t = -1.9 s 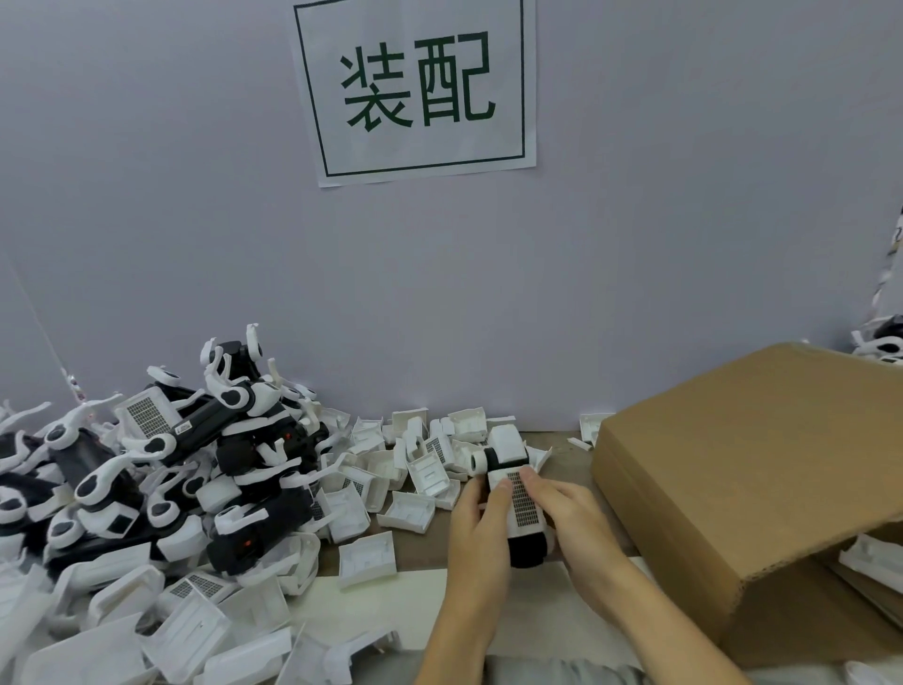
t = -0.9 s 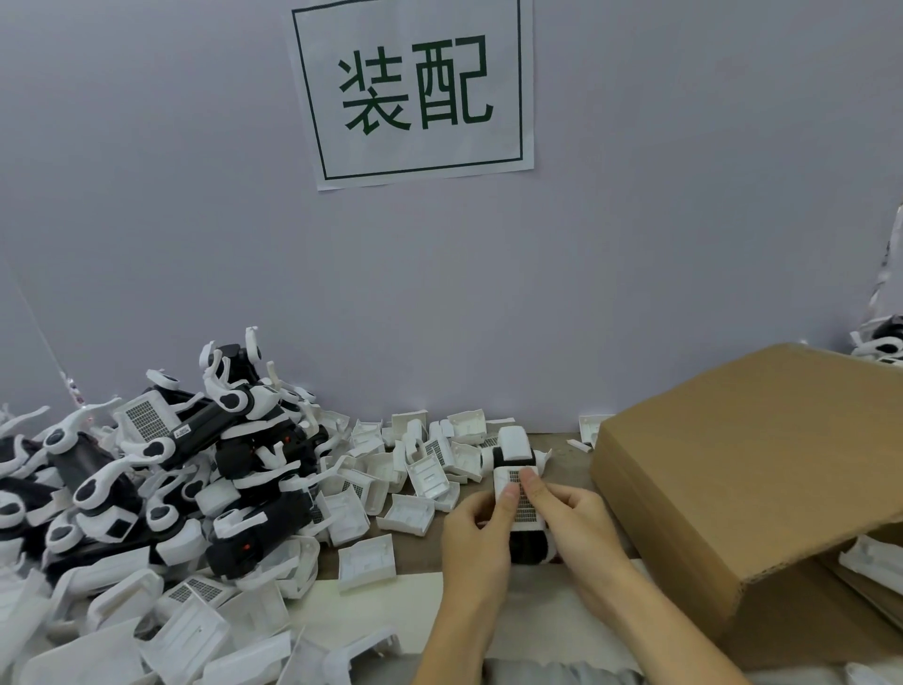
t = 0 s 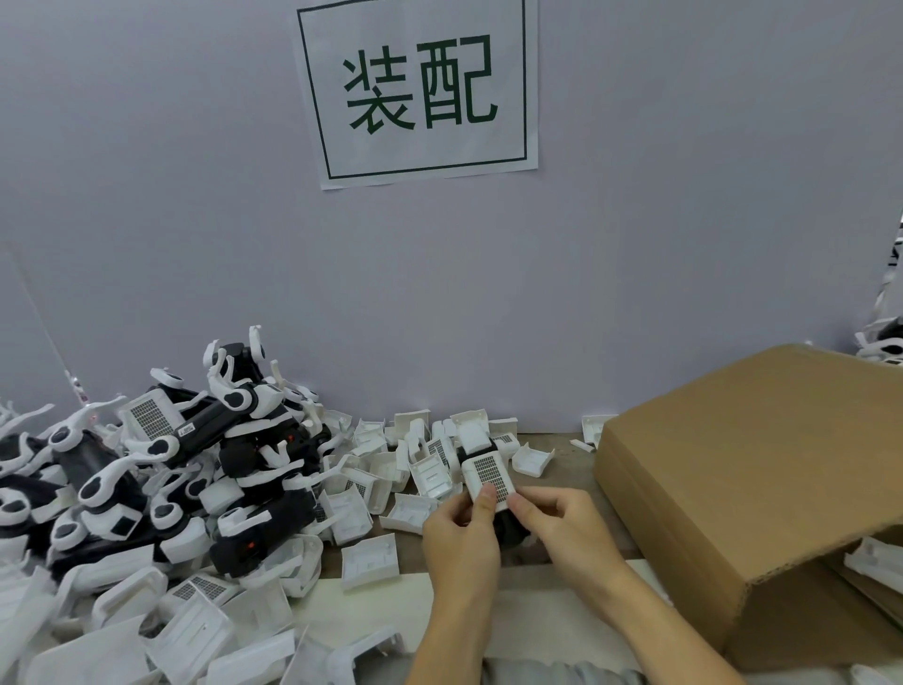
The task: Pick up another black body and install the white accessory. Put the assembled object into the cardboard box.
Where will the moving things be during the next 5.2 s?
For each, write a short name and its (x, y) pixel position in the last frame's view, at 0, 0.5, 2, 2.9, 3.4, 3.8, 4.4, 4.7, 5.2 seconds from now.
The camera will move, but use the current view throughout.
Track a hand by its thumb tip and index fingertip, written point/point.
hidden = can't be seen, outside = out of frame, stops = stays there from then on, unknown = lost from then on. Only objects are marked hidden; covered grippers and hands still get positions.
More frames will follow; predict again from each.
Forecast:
black robot dog body with white legs: (491, 491) (483, 495) (521, 498) (521, 506) (515, 498) (521, 492) (501, 492) (527, 466) (558, 464)
white cover with grid pattern: (488, 480) (476, 481) (524, 475) (518, 498) (515, 512) (521, 493) (501, 490) (537, 464) (582, 463)
left hand: (487, 486)/(499, 486) (485, 474)/(487, 499) (463, 476)/(456, 464) (457, 477)/(464, 481) (444, 482)/(465, 494) (474, 473)/(489, 497) (444, 475)/(462, 525) (438, 494)/(467, 487) (458, 496)/(477, 499)
right hand: (509, 493)/(488, 495) (506, 489)/(502, 480) (565, 466)/(544, 476) (590, 445)/(536, 449) (552, 458)/(531, 449) (574, 464)/(546, 479) (520, 522)/(504, 444) (528, 483)/(547, 446) (556, 462)/(555, 509)

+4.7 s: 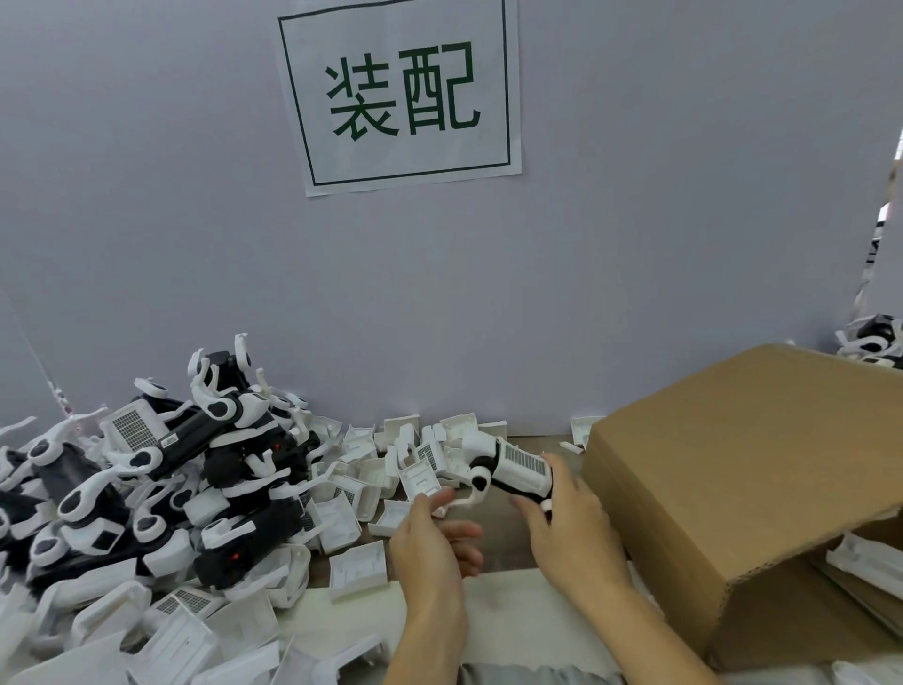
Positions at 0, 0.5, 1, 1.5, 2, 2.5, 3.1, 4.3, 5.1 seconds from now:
black robot dog body with white legs: (514, 470) (545, 468) outside hidden hidden hidden hidden hidden hidden
white cover with grid pattern: (523, 468) (568, 466) outside hidden hidden hidden hidden hidden hidden
black robot dog body with white legs: (189, 436) (189, 436) (189, 436) (189, 436) (189, 436) (189, 439) (367, 320) (524, 512) (529, 497)
left hand: (426, 500)/(454, 492) (446, 501)/(464, 504) (461, 509)/(481, 512) (472, 517)/(492, 518) (315, 397)/(320, 370) (228, 375)/(251, 382) (325, 263)/(324, 240) (503, 463)/(487, 438) (523, 475)/(539, 473)
right hand: (515, 487)/(534, 450) (543, 466)/(542, 513) (815, 264)/(798, 263) (541, 483)/(515, 460) (526, 526)/(504, 513) (530, 537)/(507, 524) (532, 527)/(507, 515) (490, 546)/(497, 505) (513, 538)/(513, 476)

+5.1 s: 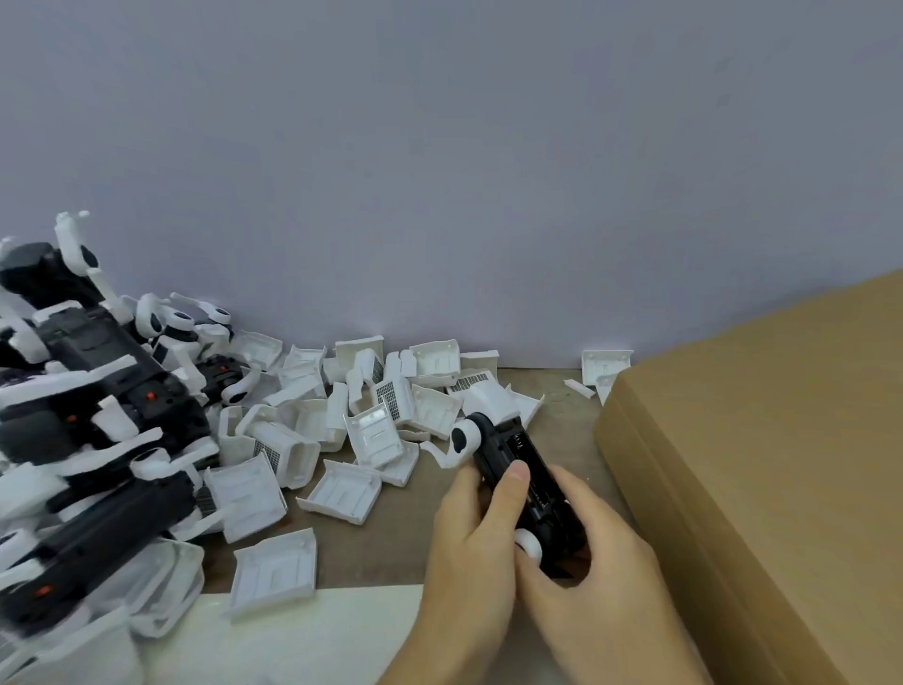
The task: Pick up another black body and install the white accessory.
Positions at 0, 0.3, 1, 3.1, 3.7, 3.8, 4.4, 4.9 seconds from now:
black robot dog body with white legs: (526, 487) (491, 485) (495, 479) (472, 478) (470, 467) (473, 474) stops
left hand: (521, 459)/(546, 461) (504, 448)/(527, 456) (495, 443)/(519, 442) (459, 416)/(499, 447) (466, 432)/(505, 434) (464, 432)/(509, 437) (471, 433)/(500, 430) (469, 425)/(502, 437)
right hand: (498, 555)/(505, 460) (470, 550)/(486, 469) (470, 536)/(502, 467) (533, 456)/(546, 417) (480, 518)/(471, 498) (493, 509)/(466, 486) (495, 531)/(458, 527) (490, 524)/(460, 529)

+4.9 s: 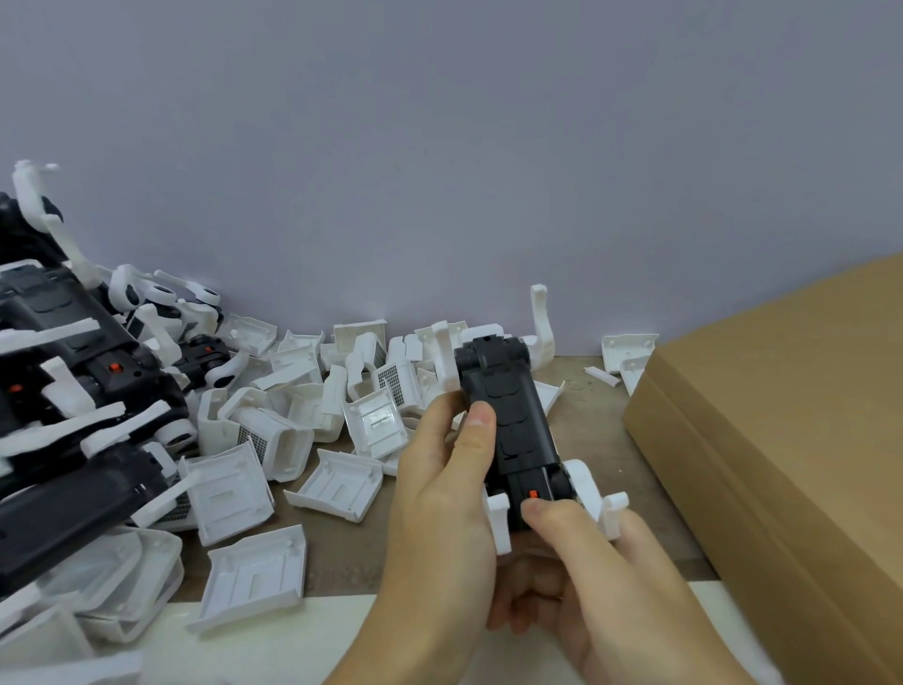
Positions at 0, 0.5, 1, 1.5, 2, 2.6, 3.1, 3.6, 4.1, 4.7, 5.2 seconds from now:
black robot dog body with white legs: (512, 427) (505, 433) (508, 430) (546, 420) (551, 429) (557, 412) (527, 439) (505, 405) (448, 397) (513, 434) (524, 433)
white cover with grid pattern: (336, 486) (336, 486) (336, 486) hidden hidden (501, 425) (515, 478) (505, 470) (498, 504) (547, 473) (549, 469)
left hand: (488, 396)/(529, 409) (482, 401)/(521, 425) (483, 399)/(523, 415) (419, 453)/(415, 421) (402, 444)/(419, 379) (516, 387)/(525, 406) (530, 425)/(541, 462) (534, 426)/(515, 438) (448, 388)/(444, 405) (502, 450)/(490, 417) (544, 442)/(521, 392)
right hand: (517, 512)/(479, 519) (502, 505)/(468, 524) (518, 547)/(545, 650) (530, 481)/(502, 487) (534, 476)/(513, 489) (513, 507)/(559, 437) (555, 551)/(520, 445) (467, 534)/(502, 432) (512, 544)/(494, 483) (571, 468)/(561, 387) (564, 469)/(560, 411)

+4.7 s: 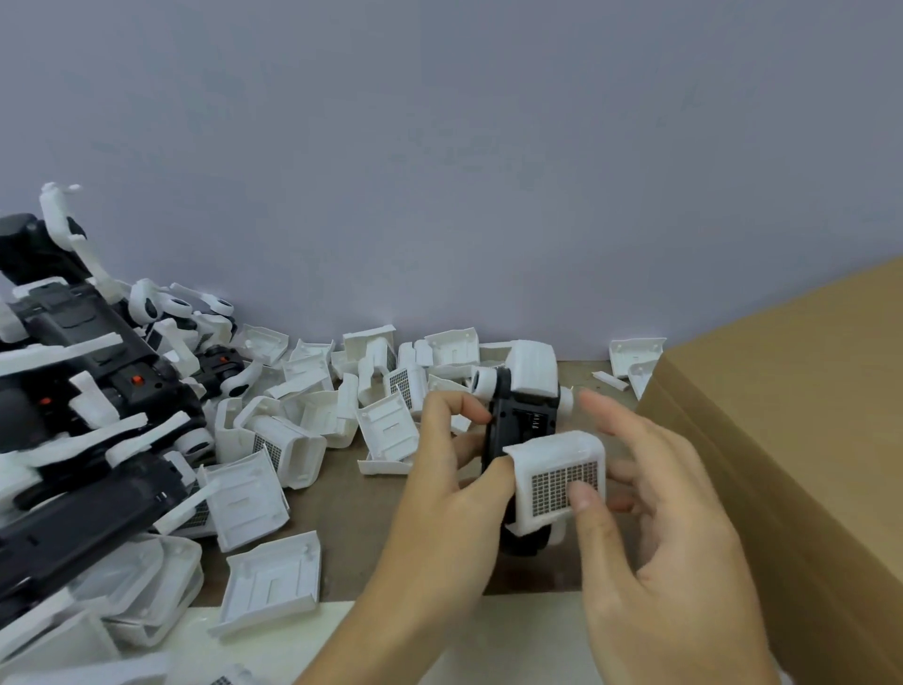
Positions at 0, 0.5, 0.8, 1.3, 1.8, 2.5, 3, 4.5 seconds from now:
black robot dog body with white legs: (522, 441) (533, 440) (538, 440) (564, 450) (555, 443) (560, 457) (568, 473) (544, 437)
white cover with grid pattern: (556, 480) (557, 476) (568, 462) (576, 464) (557, 447) (559, 475) (565, 492) (548, 430)
left hand: (512, 456)/(499, 425) (553, 448)/(529, 400) (565, 451)/(553, 395) (568, 450)/(572, 408) (560, 453)/(532, 405) (563, 443)/(577, 417) (567, 462)/(578, 437) (536, 447)/(544, 415)
right hand: (580, 473)/(569, 395) (573, 475)/(568, 417) (565, 487)/(565, 407) (527, 515)/(542, 408) (525, 496)/(564, 433) (565, 456)/(535, 434) (607, 477)/(564, 419) (548, 473)/(541, 455)

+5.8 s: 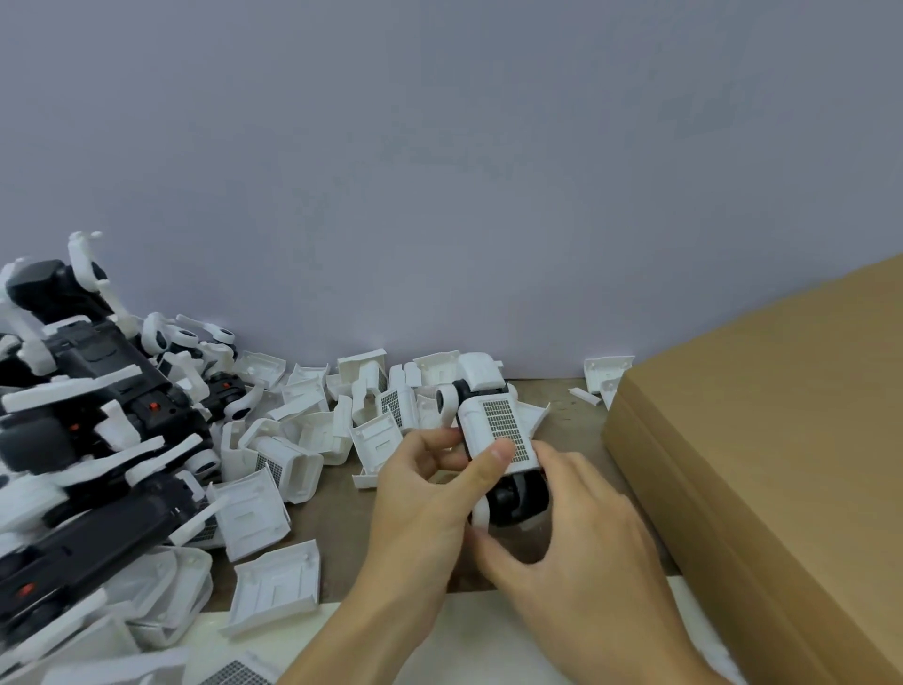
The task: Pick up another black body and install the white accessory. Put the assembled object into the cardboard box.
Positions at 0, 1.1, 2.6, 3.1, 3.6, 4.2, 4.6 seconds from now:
black robot dog body with white legs: (497, 441) (459, 518) hidden hidden hidden hidden hidden
white cover with grid pattern: (498, 432) (484, 491) hidden hidden hidden hidden hidden
black robot dog body with white legs: (116, 373) (116, 373) (108, 362) (58, 346) (362, 319) (417, 451) (485, 461)
left hand: (526, 448)/(482, 437) (397, 466)/(396, 440) unknown
right hand: (459, 533)/(487, 431) (503, 559)/(478, 524) (47, 389)/(77, 358) (93, 288)/(54, 316) (420, 313)/(374, 321) (473, 513)/(466, 446) (446, 547)/(441, 486)

